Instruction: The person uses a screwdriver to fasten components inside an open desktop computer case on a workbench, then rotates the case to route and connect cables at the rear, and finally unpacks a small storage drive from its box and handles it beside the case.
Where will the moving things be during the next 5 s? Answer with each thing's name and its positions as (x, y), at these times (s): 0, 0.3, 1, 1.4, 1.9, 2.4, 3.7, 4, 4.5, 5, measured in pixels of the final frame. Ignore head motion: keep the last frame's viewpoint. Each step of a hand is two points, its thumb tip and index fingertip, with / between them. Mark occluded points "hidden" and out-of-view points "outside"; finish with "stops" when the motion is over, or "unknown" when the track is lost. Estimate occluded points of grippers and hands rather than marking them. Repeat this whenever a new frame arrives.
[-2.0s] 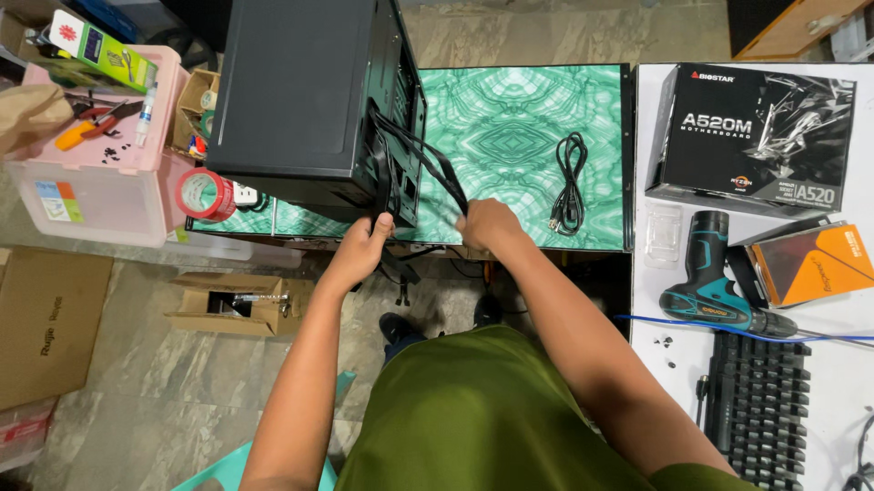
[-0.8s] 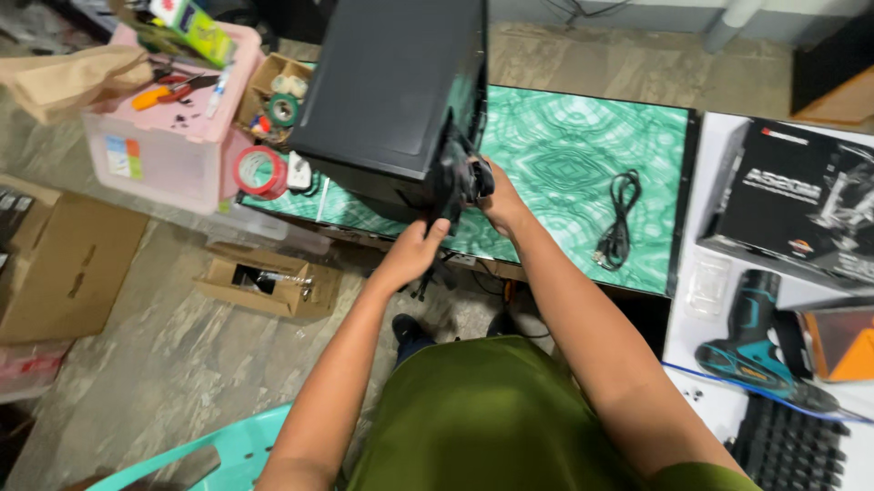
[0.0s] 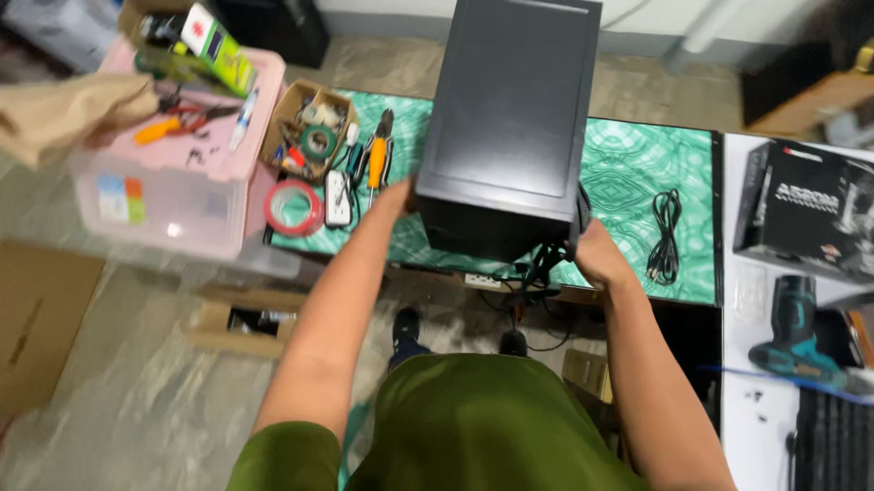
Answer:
black desktop computer case: (505, 134) (541, 143) (544, 145) (552, 151) (578, 173) (609, 175) (550, 196) stops
bundle of black power supply cables: (557, 252) (556, 272) (550, 288) (543, 296) (581, 314) hidden hidden hidden hidden hidden
left hand: (449, 176)/(458, 177) (483, 212)/(494, 212) (486, 189)/(503, 180) (484, 219)/(499, 206) (488, 202)/(488, 196) (498, 135)/(487, 133) (490, 155)/(473, 156) (496, 155)/(482, 156) (498, 157)/(484, 150) (509, 171)/(510, 147)
right hand: (559, 233)/(553, 225) (572, 252)/(568, 243) (579, 278)/(586, 253) (572, 258)/(582, 258) (628, 256)/(623, 254) (662, 226)/(654, 218) (569, 237)/(570, 232) (571, 249)/(579, 247) (597, 206)/(603, 197) (597, 202)/(596, 179)

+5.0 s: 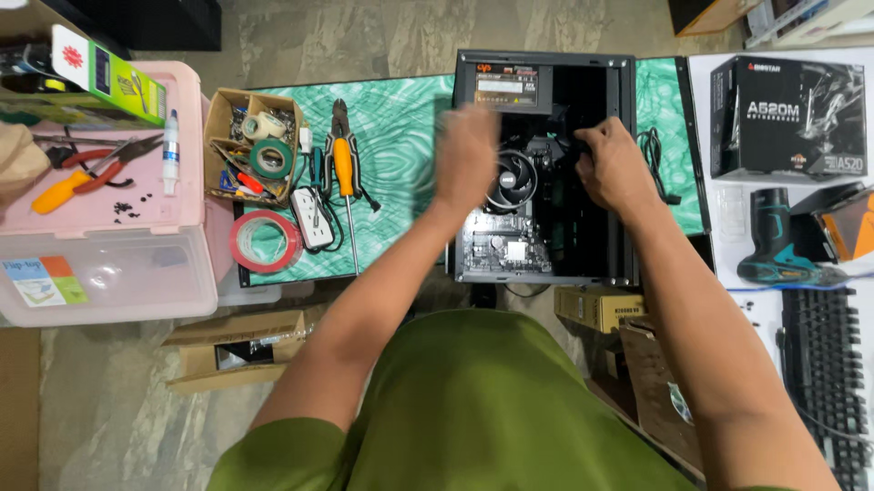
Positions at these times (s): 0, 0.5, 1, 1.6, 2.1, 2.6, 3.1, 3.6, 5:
black desktop computer case: (544, 166) (544, 166) (544, 166) (544, 166) (544, 166) (544, 173) (546, 195) (548, 197) (533, 204)
left hand: (489, 143)/(485, 118) (578, 202)/(583, 180) (569, 167)/(573, 175) (525, 245)/(523, 230) (523, 232)/(515, 231) (473, 224)/(489, 177) (463, 221)/(474, 175) (456, 219)/(472, 171) (488, 241)/(494, 189)
right hand: (583, 158)/(578, 133) (567, 155)/(575, 140) (565, 155)/(558, 128) (542, 139)/(550, 142) (549, 191)/(552, 177) (555, 206)/(557, 194) (560, 198)/(555, 194) (552, 200)/(564, 179) (573, 228)/(581, 219)

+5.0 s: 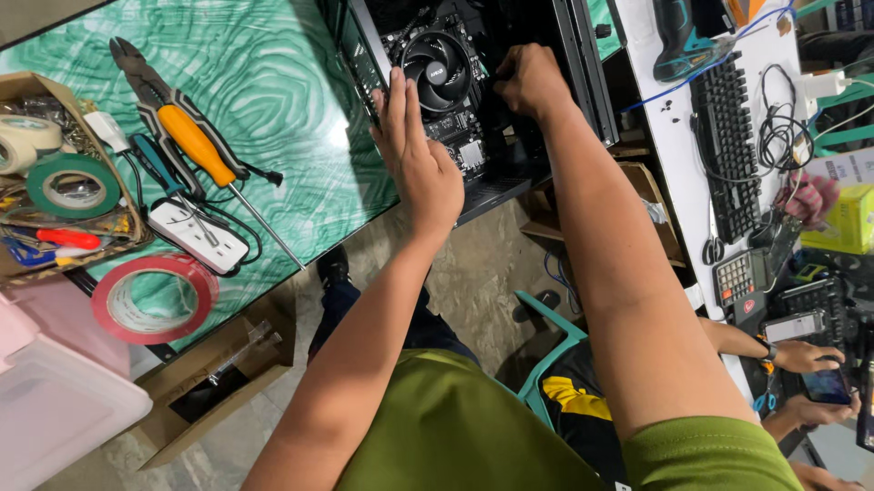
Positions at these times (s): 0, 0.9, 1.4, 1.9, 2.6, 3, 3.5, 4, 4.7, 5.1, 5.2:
black desktop computer case: (471, 82) (465, 50) (473, 43) (464, 29) (447, 24) (445, 21) (441, 22) (449, 25) (437, 36) (452, 22) outside
left hand: (426, 148)/(410, 79) (427, 140)/(409, 76) (410, 144)/(398, 76) (385, 138)/(374, 66) (372, 128)/(360, 56) (370, 131)/(355, 56) (369, 133)/(354, 58) (378, 135)/(362, 61) (335, 25)/(314, 32) (341, 31)/(319, 22) (335, 22)/outside
right hand: (495, 88)/(499, 73) (500, 107)/(485, 73) (480, 105)/(479, 87) (465, 98)/(460, 75) (450, 74)/(441, 67) (448, 74)/(442, 68) (446, 64)/(443, 68) (447, 66)/(446, 70) outside outside outside

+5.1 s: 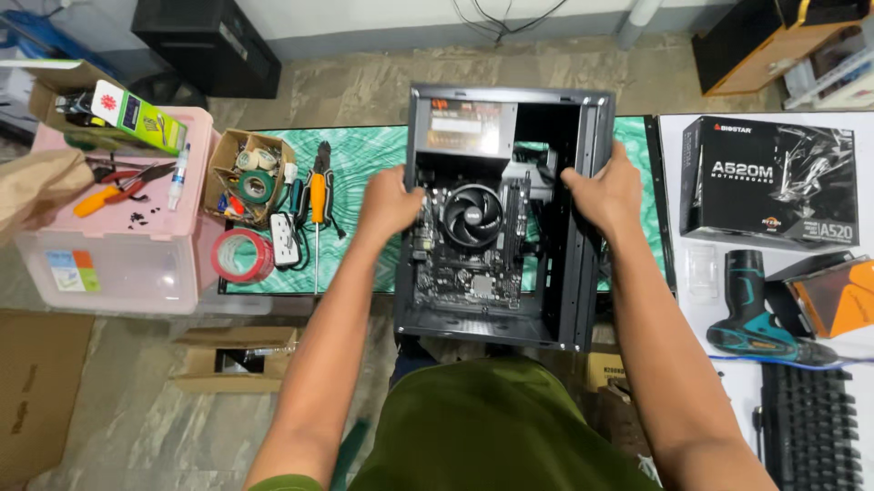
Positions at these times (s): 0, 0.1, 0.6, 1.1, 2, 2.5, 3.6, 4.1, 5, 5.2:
black desktop computer case: (505, 215) (510, 198) (474, 166) (442, 169) (410, 174) (401, 170) (388, 179) stops
bundle of black power supply cables: hidden hidden (569, 259) (569, 259) (529, 237) (490, 237) (480, 242) (484, 243) (498, 231) (485, 239)
left hand: (420, 189)/(414, 181) (410, 182)/(409, 160) (382, 173)/(377, 126) (384, 134)/(392, 116) (501, 190)/(503, 182) (465, 208)/(451, 123) (477, 261)/(475, 245) (479, 259)/(475, 249) (489, 234)/(491, 226) (477, 246)/(466, 233)
right hand: (570, 175)/(612, 143) (576, 166)/(622, 125) (526, 206)/(592, 175) (416, 295)/(472, 284) (545, 224)/(549, 218) (561, 254)/(551, 253) (494, 225)/(486, 214) (486, 226)/(474, 215) (527, 223)/(508, 226) (499, 258)/(491, 260)

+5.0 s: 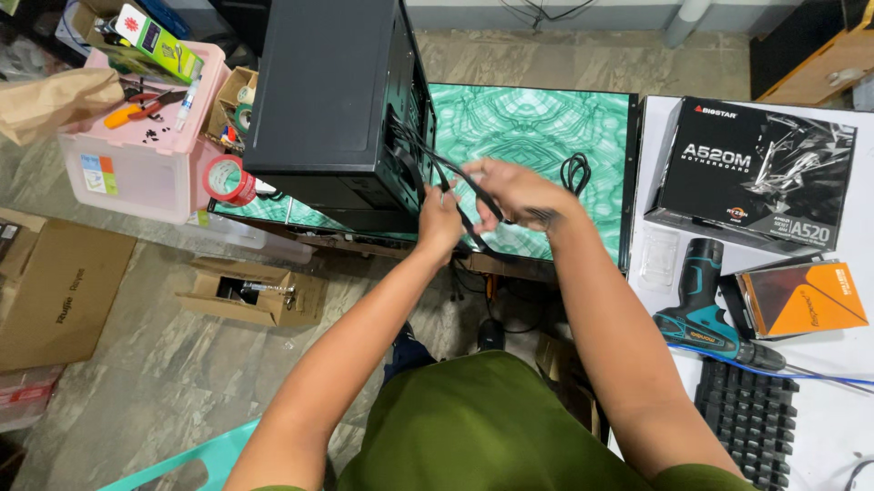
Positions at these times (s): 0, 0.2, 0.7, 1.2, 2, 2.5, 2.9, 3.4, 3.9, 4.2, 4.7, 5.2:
bundle of black power supply cables: (440, 177) (433, 188) (440, 190) (427, 189) (431, 183) (441, 180) (431, 182) (435, 172) (444, 157) (434, 180) (430, 180) (447, 163)
left hand: (452, 192)/(459, 188) (440, 203)/(434, 191) (442, 190)/(446, 190) (431, 196)/(426, 201) (427, 204)/(432, 205) (452, 187)/(443, 200) (445, 184)/(432, 189) (429, 228)/(426, 223) (448, 214)/(441, 197) (348, 66)/(322, 48) (313, 73)/(268, 50) (337, 64)/(279, 44)
right hand: (475, 177)/(461, 180) (453, 214)/(450, 217) (457, 220)/(454, 224) (451, 235)/(450, 217) (460, 173)/(474, 168) (510, 148)/(486, 175) (455, 221)/(468, 196) (488, 193)/(507, 194) (475, 183)/(466, 162) (460, 185)/(442, 178) (430, 186)/(418, 176) (423, 164)/(425, 155)

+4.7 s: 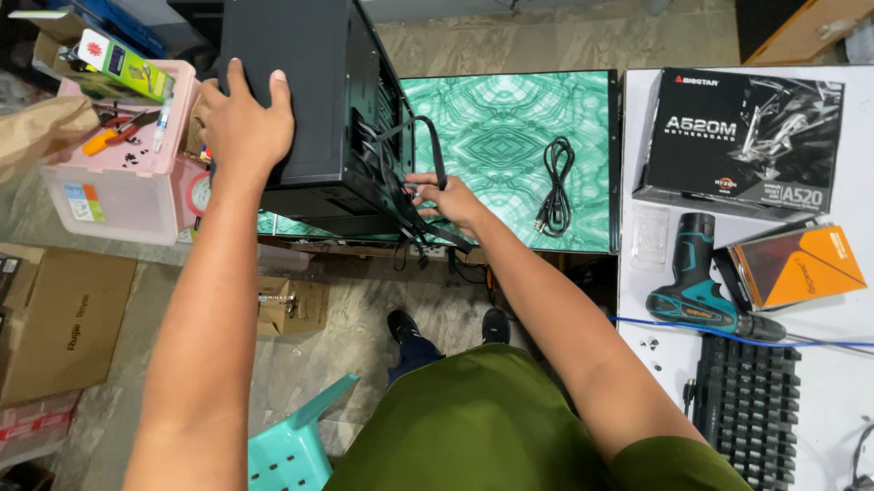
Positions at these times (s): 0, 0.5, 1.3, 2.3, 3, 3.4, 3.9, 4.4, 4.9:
black desktop computer case: (311, 120) (337, 110) (430, 109) (397, 116) (344, 114) (339, 114) (332, 118) (334, 118) (425, 115)
bundle of black power supply cables: (412, 177) (430, 158) (456, 223) (460, 205) (423, 185) (419, 182) (417, 177) (421, 193) (441, 241)
left hand: (279, 80)/(231, 61) (302, 69)/(242, 54) (389, 154)/(401, 136) (390, 162)/(405, 138) (337, 143)/(345, 117) (345, 136)/(352, 112) (348, 138)/(354, 115) (322, 141)/(327, 121) (346, 107)/(350, 93)
right hand: (413, 183)/(400, 174) (404, 161)/(405, 152) (442, 177)/(435, 168) (461, 165)/(446, 168) (423, 150)/(426, 138) (416, 152)/(408, 146) (421, 149)/(414, 147) (429, 158)/(421, 159) (453, 215)/(476, 207)

